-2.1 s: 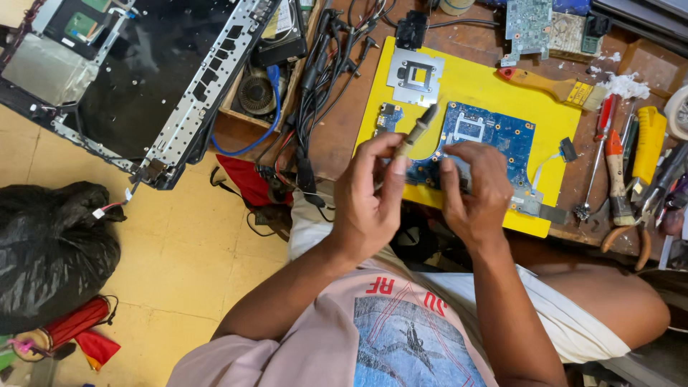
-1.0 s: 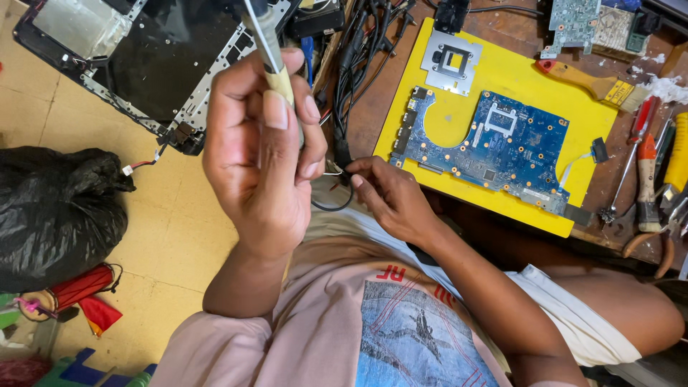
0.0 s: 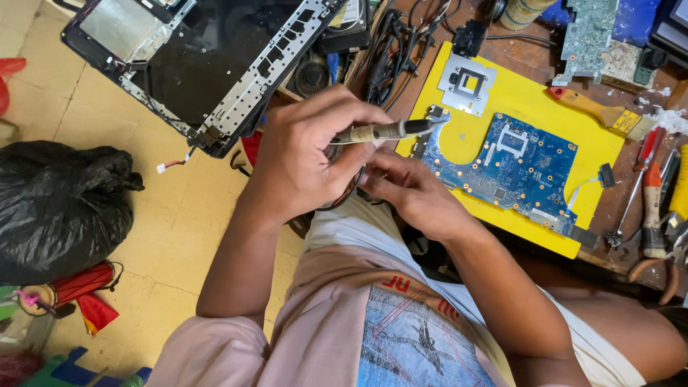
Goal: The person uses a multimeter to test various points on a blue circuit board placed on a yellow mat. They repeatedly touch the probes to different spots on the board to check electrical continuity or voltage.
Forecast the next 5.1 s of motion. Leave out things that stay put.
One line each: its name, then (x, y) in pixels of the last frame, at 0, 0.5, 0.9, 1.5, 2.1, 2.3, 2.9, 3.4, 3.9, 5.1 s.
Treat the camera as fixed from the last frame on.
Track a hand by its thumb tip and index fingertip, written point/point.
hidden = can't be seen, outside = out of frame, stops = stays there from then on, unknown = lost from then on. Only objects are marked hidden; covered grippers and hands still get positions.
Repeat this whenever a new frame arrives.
black-tipped multimeter probe: (378, 132) (324, 87) (365, 110) (241, 82) (425, 156) (421, 131) (457, 122) (464, 152) (487, 177) (507, 183)
red-tipped multimeter probe: hidden hidden hidden (413, 215) (476, 195) (500, 188) (577, 163) (586, 207) (572, 206) (549, 210)
left hand: (372, 134)/(383, 121) (340, 97)/(332, 113) (380, 122)/(392, 120) (277, 98)/(291, 114) (449, 179)/(414, 185) (449, 165)/(455, 149) (446, 145)/(450, 86) (466, 171)/(495, 139) (486, 166)/(510, 168) (547, 241)/(551, 235)
right hand: (359, 182)/(355, 191) (416, 203)/(391, 204) (488, 154)/(459, 135) (429, 208)/(430, 212) (489, 202)/(453, 207) (483, 179)/(505, 127) (569, 170)/(585, 137) (586, 196)/(577, 178) (567, 185)/(587, 178) (544, 188)/(543, 176)

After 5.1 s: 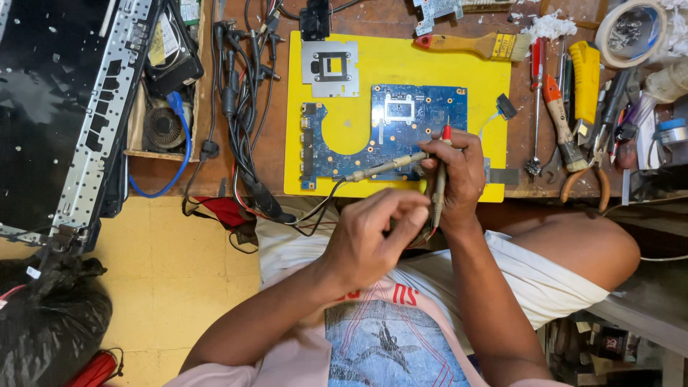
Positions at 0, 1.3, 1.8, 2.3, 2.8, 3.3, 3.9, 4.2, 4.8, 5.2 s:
black-tipped multimeter probe: (392, 164) (196, 82) (196, 28) (193, 51) (314, 149) (350, 154) (380, 160) stops
red-tipped multimeter probe: (441, 178) (231, 63) (230, 8) (227, 28) (361, 144) (489, 182) (466, 176) (455, 180) (440, 178) (440, 179)
left hand: (427, 225)/(433, 215) (236, 56)/(221, 42) (236, 2)/outside (233, 25)/(219, 3) (331, 130)/(348, 115) (376, 147)/(370, 137) (405, 143)/(399, 141) (397, 142)/(394, 141) (399, 145)/(394, 147) (399, 146)/(393, 147)
right hand: (427, 158)/(424, 144) outside outside outside (358, 147)/(346, 126) (473, 149)/(458, 133) (445, 149)/(450, 144) (434, 151)/(437, 146) (414, 152)/(416, 146) (412, 152)/(414, 146)

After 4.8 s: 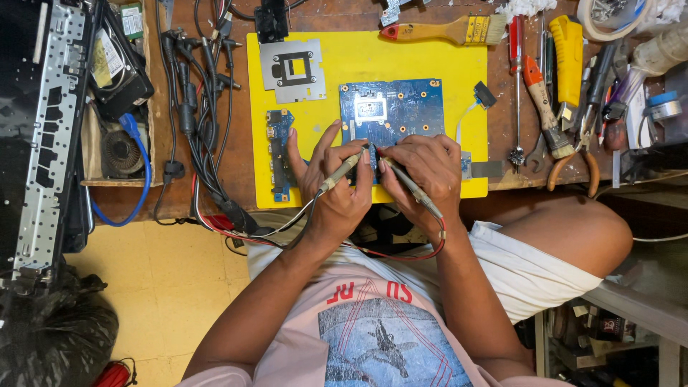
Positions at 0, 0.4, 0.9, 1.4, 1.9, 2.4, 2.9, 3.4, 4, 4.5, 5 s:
black-tipped multimeter probe: (343, 171) (343, 171) (346, 168) (340, 170) (342, 170) (345, 168) (353, 168) (353, 169) (343, 174) (363, 179) (349, 184)
red-tipped multimeter probe: (411, 185) (411, 186) (411, 184) (410, 184) (411, 184) (411, 183) (417, 182) (416, 182) (454, 189) (484, 194) (465, 182)
left hand: (367, 152)/(361, 155) (367, 153)/(360, 156) (368, 151)/(361, 155) (364, 152)/(359, 155) (367, 152)/(360, 155) (366, 151)/(361, 154) (374, 151)/(367, 151) (376, 150)/(369, 150) (368, 153)/(364, 148) (392, 161)/(392, 151) (380, 159)/(381, 153)
right hand: (381, 160)/(383, 153) (379, 160)/(381, 153) (379, 157)/(380, 152) (378, 159)/(380, 154) (379, 156)/(379, 153) (379, 158)/(379, 153) (391, 154)/(392, 151) (389, 152)/(391, 149) (428, 161)/(434, 153) (445, 161)/(448, 153) (428, 155)/(420, 155)

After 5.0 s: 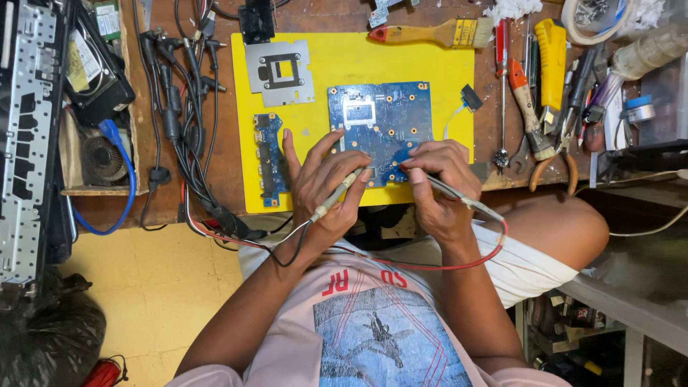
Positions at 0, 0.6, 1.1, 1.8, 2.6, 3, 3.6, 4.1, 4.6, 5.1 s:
black-tipped multimeter probe: (339, 192) (340, 189) (361, 188) (368, 205) (399, 166) (403, 150) (409, 147) stops
red-tipped multimeter probe: (451, 191) (432, 182) (481, 189) (470, 214) (479, 183) (461, 168) (454, 170) stops
left hand: (369, 167)/(371, 162) (371, 170)/(373, 166) (387, 168)/(390, 156) (396, 187)/(397, 184) (426, 149)/(427, 139) (424, 137)/(425, 125) (424, 138)/(427, 130) (424, 139)/(430, 134) stops
right hand: (416, 165)/(409, 163) (393, 160)/(391, 166) (445, 159)/(436, 160) (446, 187)/(445, 182) (464, 153)/(467, 153) (444, 139)/(448, 136) (436, 143)/(443, 141) stops

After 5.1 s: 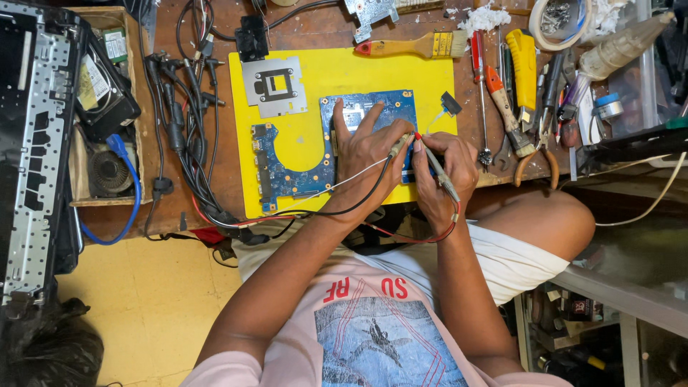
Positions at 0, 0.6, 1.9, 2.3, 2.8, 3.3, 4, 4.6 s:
black-tipped multimeter probe: (399, 146) (396, 138) (400, 131) (399, 131) (401, 130) (397, 127) stops
left hand: (410, 138)/(412, 135) (410, 134)/(411, 131) (411, 129)/(415, 123) (410, 127)/(415, 123) (411, 126)/(413, 124) (411, 124)/(414, 119) stops

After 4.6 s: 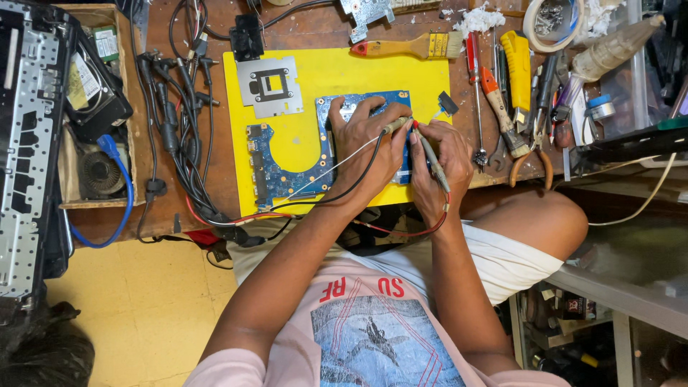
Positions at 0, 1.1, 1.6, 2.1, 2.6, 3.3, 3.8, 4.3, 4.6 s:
black-tipped multimeter probe: (396, 125) (386, 124) (182, 199) (224, 208) (251, 211) (256, 211) (257, 210) (259, 210) (261, 207)
red-tipped multimeter probe: (431, 156) (437, 160) (444, 171) (345, 213) (341, 209) (338, 209) (336, 208) (336, 208) (341, 206)
left hand: (407, 121)/(409, 116) (400, 117)/(402, 113) (219, 171)/(213, 159) (247, 182)/(242, 173) (277, 191)/(276, 188) (281, 191)/(280, 186) stops
right hand: (414, 134)/(419, 129) (421, 137)/(424, 129) (426, 143)/(436, 137) (317, 183)/(317, 173) (301, 188)/(302, 188) stops

